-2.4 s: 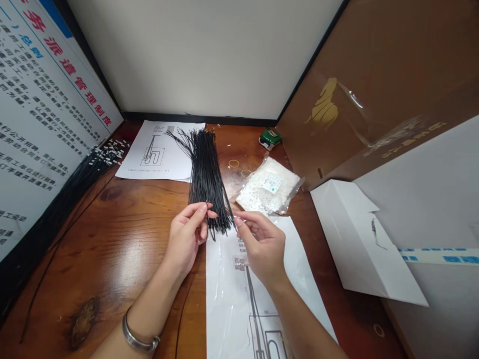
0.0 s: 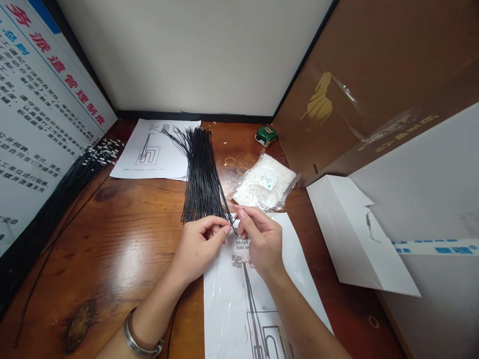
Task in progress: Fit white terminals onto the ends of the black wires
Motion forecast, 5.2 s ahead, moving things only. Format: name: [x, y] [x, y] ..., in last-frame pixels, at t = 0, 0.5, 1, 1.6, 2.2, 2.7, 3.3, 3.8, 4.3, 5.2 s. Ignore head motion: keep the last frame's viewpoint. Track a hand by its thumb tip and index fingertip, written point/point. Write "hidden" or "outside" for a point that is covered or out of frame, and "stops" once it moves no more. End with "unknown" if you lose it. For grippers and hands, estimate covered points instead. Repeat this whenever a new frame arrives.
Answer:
black wire: [177, 304] [178, 305] [175, 305] [180, 301] [179, 301] [177, 303] [195, 297] [190, 297] [182, 299] [180, 300]
small white terminal: [237, 211] [232, 211] [229, 215] [227, 217] [225, 217] [230, 215] [234, 214] [231, 214] [227, 216] [225, 216]
left hand: [230, 226]/[232, 231] [230, 225]/[230, 230] [230, 223]/[226, 233] [228, 221]/[228, 230] [226, 219]/[225, 227] [222, 217]/[223, 221] [226, 220]/[222, 226] [225, 219]/[225, 223] stops
right hand: [239, 211]/[231, 208] [233, 214]/[231, 208] [231, 216]/[227, 212] [228, 219]/[225, 217] [227, 219]/[226, 218] [232, 215]/[231, 214] [235, 213]/[234, 215] [232, 214]/[231, 214] [230, 218]/[229, 217] [229, 219]/[221, 212]

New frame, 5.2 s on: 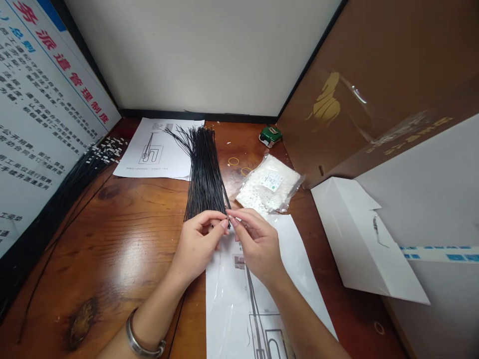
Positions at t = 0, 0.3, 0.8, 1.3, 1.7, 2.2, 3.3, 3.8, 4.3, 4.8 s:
right hand: [232, 220]/[225, 213] [233, 217]/[231, 214] [232, 220]/[230, 216] [232, 221]/[229, 217] [233, 220]/[230, 216] [233, 220]/[230, 217] [232, 224]/[226, 222] [233, 224]/[229, 220] [233, 222]/[232, 223] [232, 223]/[231, 225]

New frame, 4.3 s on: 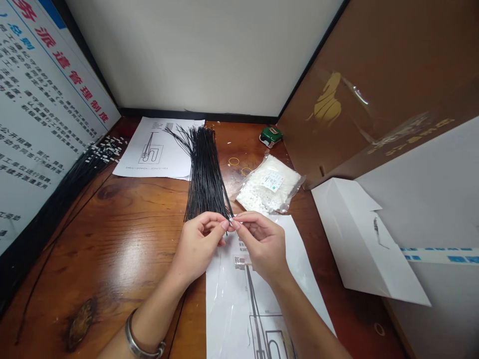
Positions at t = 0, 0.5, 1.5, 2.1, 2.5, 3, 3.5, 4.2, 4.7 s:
black wire: [183, 301] [183, 302] [186, 299] [135, 278] [105, 263] [73, 248] stops
small white terminal: [231, 221] [231, 222] [242, 212] hidden hidden hidden hidden hidden hidden
small white terminal: hidden hidden hidden hidden hidden hidden hidden [266, 201] [243, 210]
left hand: [230, 221]/[228, 227] [230, 223]/[230, 230] [230, 221]/[232, 222] [159, 200]/[176, 192] [62, 188]/[115, 173] [213, 231]/[218, 221] [212, 240]/[216, 239] [205, 231]/[211, 235] [212, 226]/[215, 233]
right hand: [233, 222]/[232, 223] [233, 224]/[232, 226] [245, 215]/[245, 213] [283, 201]/[279, 201] [270, 204]/[264, 200] [266, 207]/[269, 197] [265, 206]/[265, 205] [269, 202]/[268, 202] [246, 214]/[246, 213]

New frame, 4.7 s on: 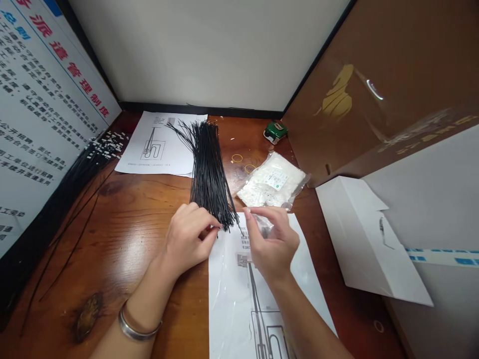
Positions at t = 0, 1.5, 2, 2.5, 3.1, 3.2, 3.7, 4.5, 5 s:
black wire: hidden [215, 180] [216, 183] [214, 189] [219, 212] [223, 220] [227, 245] [234, 270] [227, 286]
small white terminal: [246, 209] [228, 222] [226, 223] [221, 234] [231, 217] [226, 222] [228, 231] [226, 237] [218, 247]
left hand: [215, 225]/[218, 232] [220, 226]/[222, 213] [222, 229]/[224, 216] [216, 227]/[227, 210] [225, 235]/[232, 240] [229, 240]/[235, 247] [210, 230]/[227, 221] [218, 224]/[227, 216] [206, 226]/[226, 218]
right hand: [250, 213]/[250, 213] [231, 224]/[227, 221] [231, 224]/[226, 224] [226, 234]/[220, 237] [236, 222]/[231, 219] [233, 224]/[228, 220] [232, 232]/[229, 231] [229, 237]/[225, 237] [221, 245]/[217, 247]

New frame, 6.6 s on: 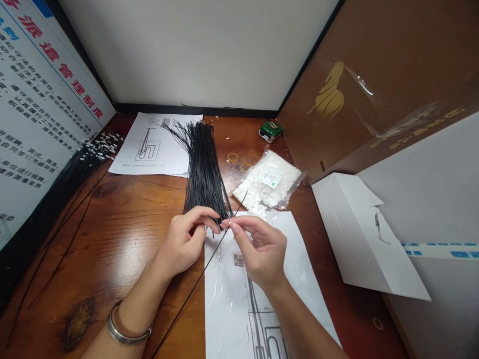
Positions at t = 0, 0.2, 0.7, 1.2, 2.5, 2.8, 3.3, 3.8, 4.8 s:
black wire: [201, 279] [199, 285] [191, 298] [185, 298] [196, 296] [194, 296] [197, 299] [183, 297] [182, 300]
small white terminal: [231, 223] [224, 231] [203, 261] [201, 267] [229, 216] stops
left hand: [203, 226]/[219, 218] [207, 225]/[222, 216] [216, 221]/[215, 215] [222, 224]/[221, 224] [225, 220]/[227, 227] [226, 222]/[229, 228] [226, 221]/[229, 228] [227, 220]/[227, 231] [227, 221]/[227, 225]
right hand: [233, 225]/[226, 226] [226, 233]/[219, 237] [208, 259]/[200, 263] [205, 265]/[198, 271] [231, 218]/[226, 218] [229, 220]/[222, 223] [232, 217]/[224, 223] [231, 217]/[227, 222] [230, 220]/[227, 216]

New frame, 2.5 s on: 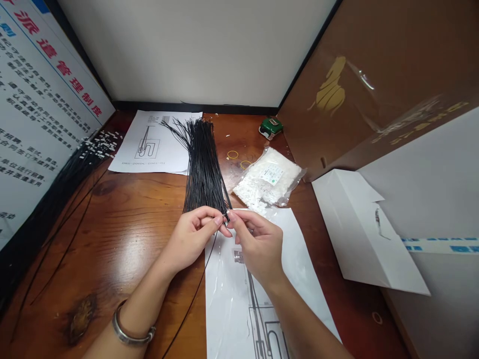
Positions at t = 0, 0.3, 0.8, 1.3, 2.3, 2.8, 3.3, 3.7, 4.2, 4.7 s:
black wire: [196, 291] [195, 292] [198, 294] [184, 292] [183, 296] [182, 295] stops

